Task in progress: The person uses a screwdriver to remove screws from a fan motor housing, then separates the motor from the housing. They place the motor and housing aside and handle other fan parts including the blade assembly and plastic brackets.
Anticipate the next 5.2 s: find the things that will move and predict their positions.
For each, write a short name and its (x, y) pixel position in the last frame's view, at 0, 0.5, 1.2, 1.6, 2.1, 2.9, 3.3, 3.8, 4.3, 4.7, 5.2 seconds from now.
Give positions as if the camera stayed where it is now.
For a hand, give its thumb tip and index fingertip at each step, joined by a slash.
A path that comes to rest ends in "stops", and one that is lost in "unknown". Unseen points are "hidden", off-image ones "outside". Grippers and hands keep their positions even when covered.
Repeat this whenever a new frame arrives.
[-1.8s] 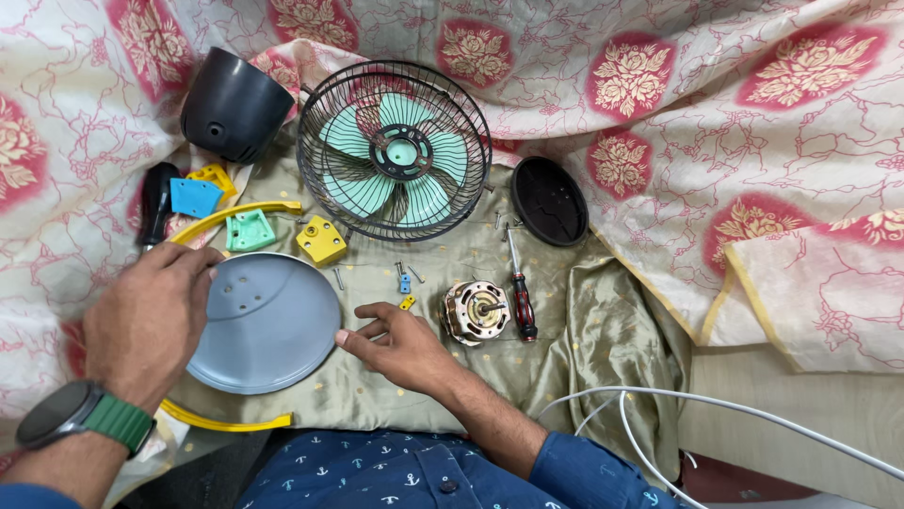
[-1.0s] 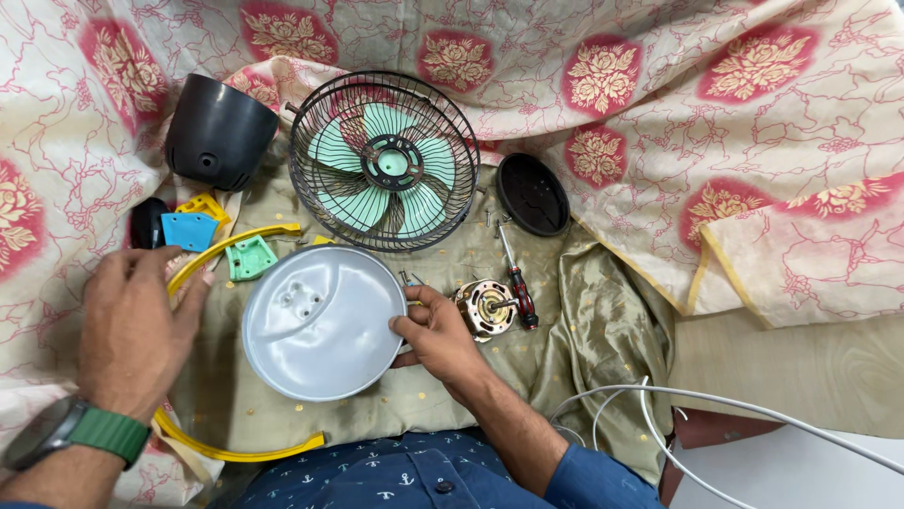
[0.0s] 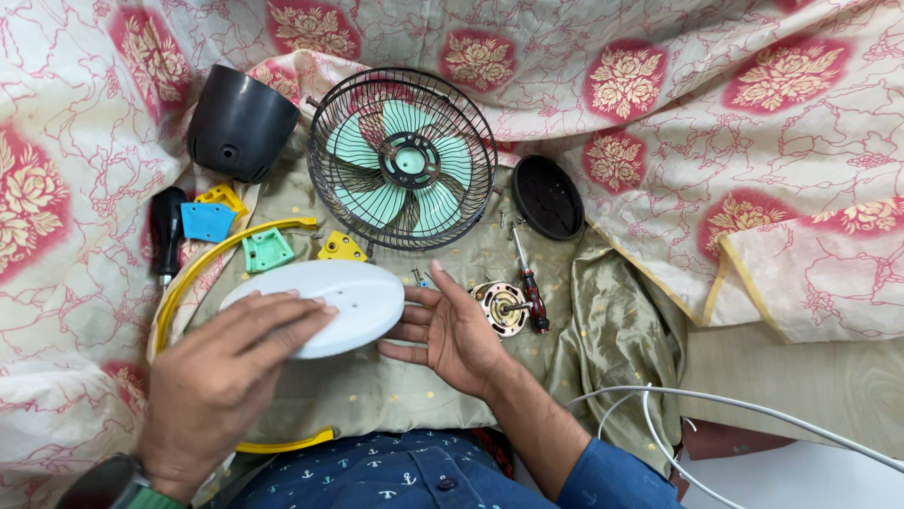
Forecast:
round pale grey base plate: (318, 305) (365, 346) (382, 346) (347, 343) (341, 344) (321, 360) (323, 387) (315, 351) (322, 359) (344, 369) (344, 369)
yellow slotted block bracket: (342, 249) (342, 249) (313, 257) (297, 272) (283, 277) (182, 287) (175, 306) (215, 311) (296, 330) (346, 329) (397, 311)
left hand: (281, 356)/(323, 309) (348, 301)/(329, 256) (308, 259)/(308, 251) (285, 264)/(300, 255) (251, 265)/(290, 229) (174, 279)/(188, 277) (158, 293)/(184, 295) (224, 314)/(209, 300) (314, 348)/(286, 308) (346, 350)/(340, 269) (190, 299)/(160, 257)
right hand: (431, 275)/(388, 295) (426, 331)/(409, 316) (432, 324)/(419, 305) (407, 310)/(393, 293) (404, 306)/(388, 287) (391, 333)/(384, 307) (391, 350)/(380, 327) (376, 322)/(372, 299) (379, 330)/(375, 299) (349, 346)/(347, 293) (409, 299)/(389, 270)

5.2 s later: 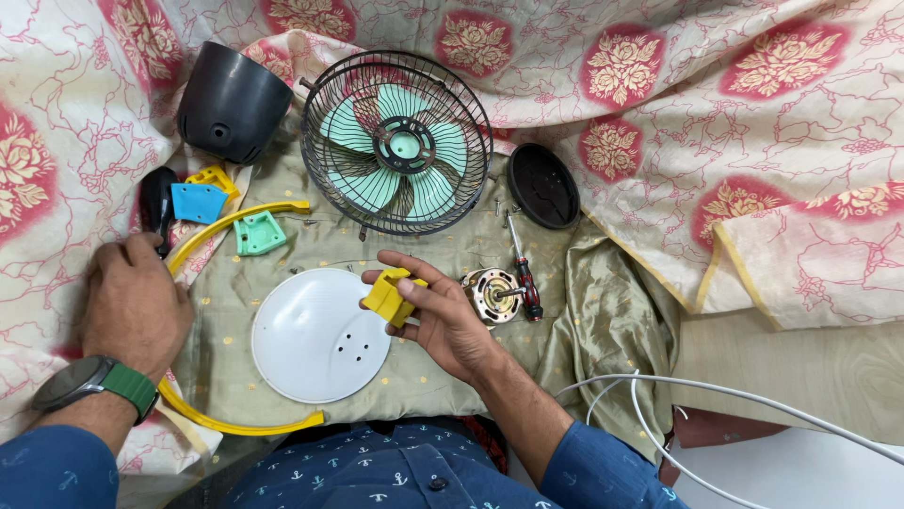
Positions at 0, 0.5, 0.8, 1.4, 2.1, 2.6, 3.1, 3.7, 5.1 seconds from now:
curved yellow support arm: (175, 266) (155, 262) (161, 262) (293, 292) (377, 216) (377, 260) (382, 261) (381, 257) (410, 286)
left hand: (180, 286)/(149, 242) (163, 268)/(143, 261) (173, 263)/(161, 243) (322, 172)/(335, 173) (387, 166)/(393, 199) (390, 191)/(390, 226) (413, 198)/(399, 206) (412, 196)/(389, 201) (402, 268)/(384, 238)
right hand: (403, 285)/(383, 256) (393, 290)/(393, 263) (396, 295)/(397, 258) (375, 322)/(396, 271) (377, 327)/(396, 264) (376, 336)/(393, 276) (378, 331)/(391, 268) (380, 326)/(395, 266) (397, 307)/(409, 273)

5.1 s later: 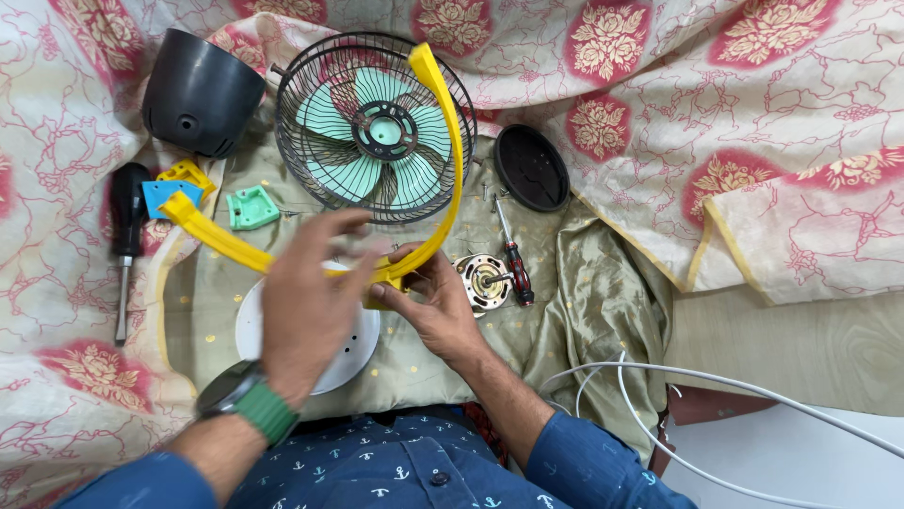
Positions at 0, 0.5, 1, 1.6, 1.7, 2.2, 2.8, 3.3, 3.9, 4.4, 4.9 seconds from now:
yellow slotted block bracket: (379, 283) (369, 302) (352, 325) (349, 335) (350, 333) (346, 336) (348, 342) (348, 343) (323, 292) (287, 289) (277, 305)
curved yellow support arm: (395, 270) (358, 300) (349, 323) (343, 331) (344, 332) (340, 334) (344, 340) (343, 338) (318, 278) (282, 272) (272, 284)
left hand: (381, 253)/(361, 222) (233, 262)/(243, 268) (233, 287)/(244, 292) (241, 299)/(248, 298) (242, 299)/(249, 298) (280, 348)/(271, 348) (332, 362)/(344, 308) (329, 364)/(347, 319) (312, 314)/(307, 266) (282, 304)/(272, 264) (272, 315)/(254, 281)
right hand: (382, 292)/(394, 257) (371, 319)/(390, 288) (356, 350)/(362, 308) (353, 360)/(359, 317) (353, 359)/(359, 318) (350, 362)/(358, 320) (346, 364)/(354, 323) (383, 343)/(388, 309) (313, 358)/(372, 276) (306, 356)/(367, 274) (322, 325)/(378, 271)

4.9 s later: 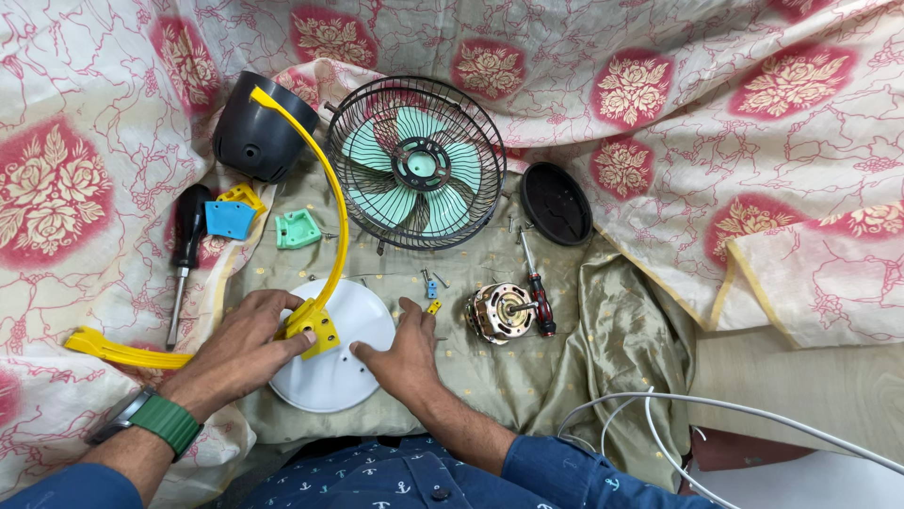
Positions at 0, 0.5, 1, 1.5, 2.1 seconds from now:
round pale grey base plate: (332, 356) (335, 354) (330, 351) (376, 306) (398, 278)
yellow slotted block bracket: (314, 329) (316, 327) (316, 303) (336, 255) (329, 234)
curved yellow support arm: (311, 310) (312, 307) (307, 278) (324, 223) (315, 194)
left hand: (309, 339)/(294, 306) (315, 332)/(294, 304) (313, 306)/(299, 285) (321, 253)/(335, 242) (304, 226)/(322, 218)
right hand: (354, 352)/(408, 302) (356, 356)/(408, 325) (389, 321)/(394, 308) (413, 317)/(400, 281) (445, 260)/(435, 240)

